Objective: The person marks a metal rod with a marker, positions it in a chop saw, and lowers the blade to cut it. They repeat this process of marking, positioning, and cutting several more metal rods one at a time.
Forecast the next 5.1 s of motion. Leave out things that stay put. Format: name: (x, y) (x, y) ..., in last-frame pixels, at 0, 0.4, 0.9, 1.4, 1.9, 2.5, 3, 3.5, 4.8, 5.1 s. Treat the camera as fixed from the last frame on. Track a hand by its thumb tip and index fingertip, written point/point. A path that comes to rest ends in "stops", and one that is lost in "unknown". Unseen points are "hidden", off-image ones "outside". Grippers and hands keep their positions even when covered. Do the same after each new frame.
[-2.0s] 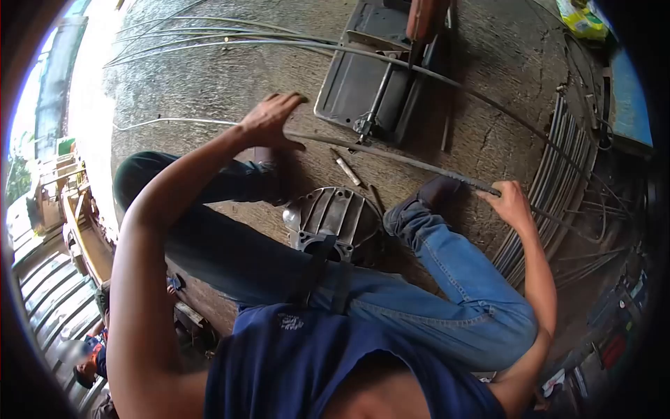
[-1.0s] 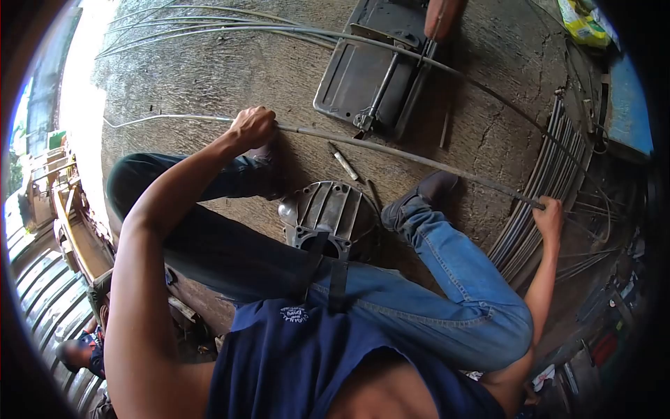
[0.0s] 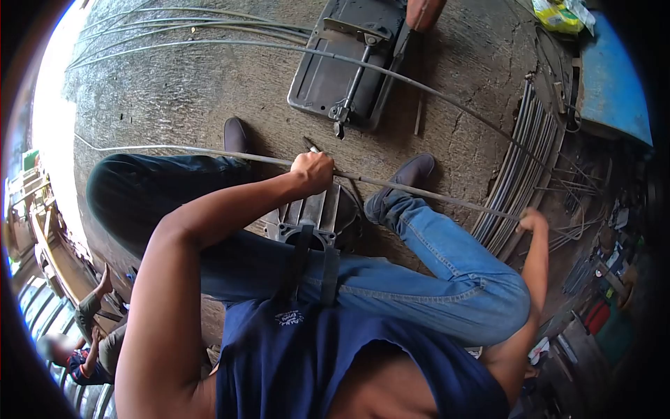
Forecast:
metal rod with bent end: (345, 175) (344, 171) (318, 159) (318, 159) (318, 159) (318, 159) (318, 159) (318, 159) (332, 145) (321, 152)
long metal rod: (351, 61) (351, 61) (348, 60) (346, 58) (341, 50) (351, 34) (356, 26) (358, 26) (360, 35) (360, 35)
metal vise crank handle: (339, 129) (339, 129) (339, 129) (339, 129) (339, 129) (339, 129) (339, 129) (339, 129) (319, 133) (340, 128)
left hand: (326, 173)/(319, 175) (326, 171)/(321, 171) (265, 82)/(256, 69) (269, 47)/(259, 43) (277, 39)/(269, 34) (293, 25)/(284, 20) (299, 13)/(289, 9) (299, 27)/outside (298, 143)/(288, 137) (299, 147)/(281, 150)
right hand: (519, 232)/(524, 220) (463, 138)/(464, 124) (426, 89)/(433, 78) (409, 85)/(425, 94) (429, 92)/(446, 99) (446, 77)/(459, 88) (448, 66)/(461, 74) (445, 67)/(461, 71) (272, 115)/(279, 111) (361, 112)/(367, 116)

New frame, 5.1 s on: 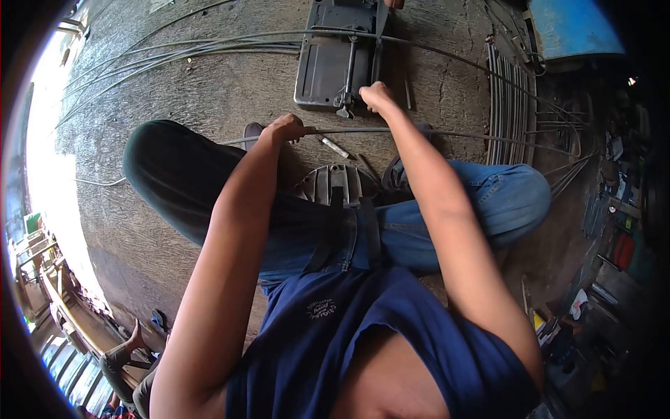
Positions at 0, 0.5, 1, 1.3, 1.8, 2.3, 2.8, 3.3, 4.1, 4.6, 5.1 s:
metal vise crank handle: (347, 110) (339, 108) (325, 110) (350, 102) (349, 107) (345, 112) (345, 112) (345, 112) (345, 112) (341, 98) (344, 114)
left hand: (316, 130)/(300, 139) (317, 130)/(299, 139) (317, 130)/(300, 139) (317, 131)/(300, 138) (317, 131)/(301, 138) (314, 127)/(300, 131) (239, 35)/(250, 43) (226, 40)/(247, 35) (227, 38)/(250, 32) (223, 32)/(244, 24) (221, 31)/(239, 25)
right hand: (362, 91)/(367, 96) (323, 86)/(322, 91) (319, 94)/(319, 96) (362, 83)/(359, 90) (354, 93)/(357, 97) (416, 66)/(415, 70) (450, 49)/(440, 54) (444, 46)/(436, 48) (434, 52)/(426, 54) (327, 102)/(328, 109) (366, 97)/(366, 99)

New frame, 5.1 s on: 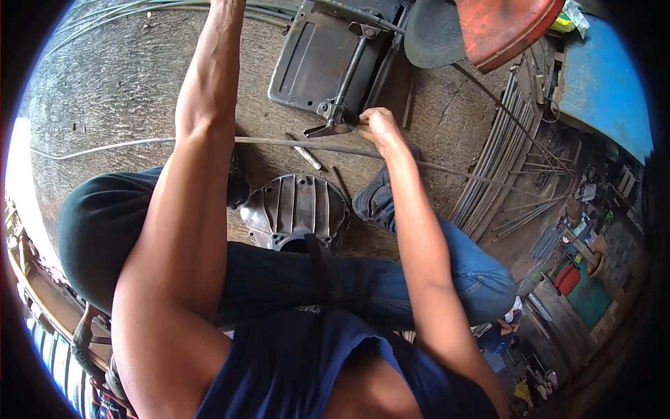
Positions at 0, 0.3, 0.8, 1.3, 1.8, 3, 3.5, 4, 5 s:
long metal rod: (356, 14) (355, 16) (357, 15) (357, 15) (357, 15) (359, 15) (353, 18) (352, 20) (353, 28)
right hand: (361, 115)/(359, 115) (365, 117)/(362, 120) (345, 125)/(351, 128) (372, 58)/(382, 53) (373, 46)/(385, 30) (462, 76)/(451, 69) (457, 66)/(453, 58) (456, 67)/(451, 67) (466, 88)/(454, 80)

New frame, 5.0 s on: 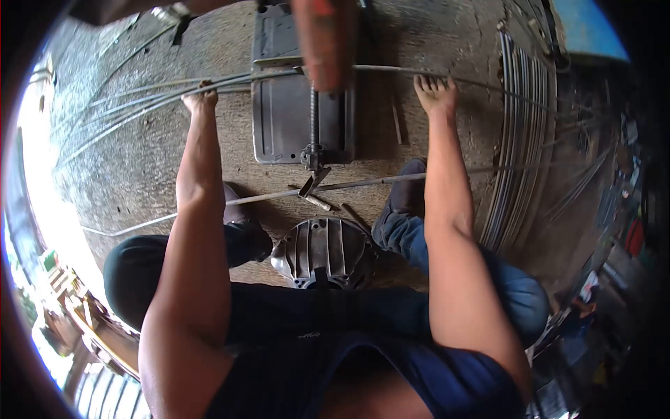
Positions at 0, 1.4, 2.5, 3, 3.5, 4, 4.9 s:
long metal rod: (301, 69) (333, 68) (336, 68) (336, 67) (272, 73) (303, 71) (352, 71)
chop saw head with red guard: (327, 38) (327, 38) (327, 38) (327, 38) (327, 38) (327, 38) (316, 61)
left hand: (184, 88)/(194, 83) (204, 81)/(215, 74) (215, 81)/(223, 77) (223, 79)/(231, 76) (224, 79)/(236, 75) (186, 80)/(192, 80) (238, 117)/(231, 88)
right hand: (447, 76)/(433, 71) (452, 71)/(453, 77) (391, 54)/(377, 58) (395, 55)/(380, 64) (391, 57)/(381, 64) (399, 76)/(388, 75) (402, 104)/(395, 98)

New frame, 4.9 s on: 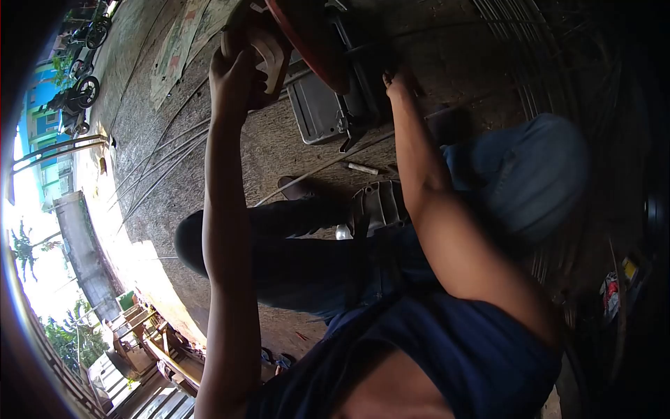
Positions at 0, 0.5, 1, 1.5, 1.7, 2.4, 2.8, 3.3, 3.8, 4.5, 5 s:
chop saw head with red guard: (306, 40) (313, 46) (315, 48) (304, 36) (291, 42) (280, 48) (276, 47) (273, 52) (278, 54) (280, 62) (280, 62)
left hand: (252, 48)/(250, 46) (262, 61)/(250, 53) (270, 71)/(261, 65) (252, 66)/(249, 61) (237, 75)/(231, 73) (237, 90)/(231, 90) (232, 82)/(227, 83) (230, 85)/(226, 88) (236, 89)/(234, 93) (248, 108)/(249, 111) (248, 106)/(250, 110)
right hand: (399, 61)/(392, 59) (396, 63)/(391, 62) (399, 58)/(391, 60) (389, 33)/(380, 36) (385, 32)/(375, 36) (381, 37)/(372, 41) (379, 31)/(373, 41) (383, 30)/(375, 42) (381, 32)/(374, 45) stops

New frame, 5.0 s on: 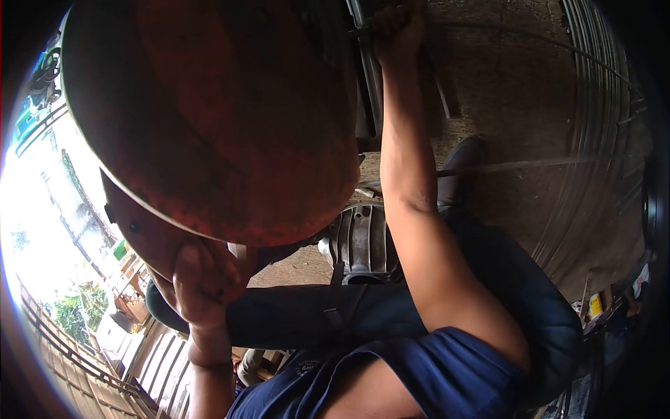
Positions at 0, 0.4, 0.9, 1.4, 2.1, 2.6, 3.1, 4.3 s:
chop saw head with red guard: (214, 120) (199, 130) (200, 142) (201, 145) (256, 115) (266, 196) (267, 152) (276, 147)
left hand: (181, 245)/(187, 227) (169, 226)/(178, 209) (161, 278)/(170, 257) (161, 281)/(171, 261) (179, 220)/(190, 205) (187, 245)/(186, 215) (224, 211)/(185, 176) (201, 195)/(196, 167)
right hand: (415, 6)/(407, 27) (416, 12)/(403, 24) (421, 8)/(406, 23) (418, 4)/(407, 23) (436, 31)/(425, 27) unknown

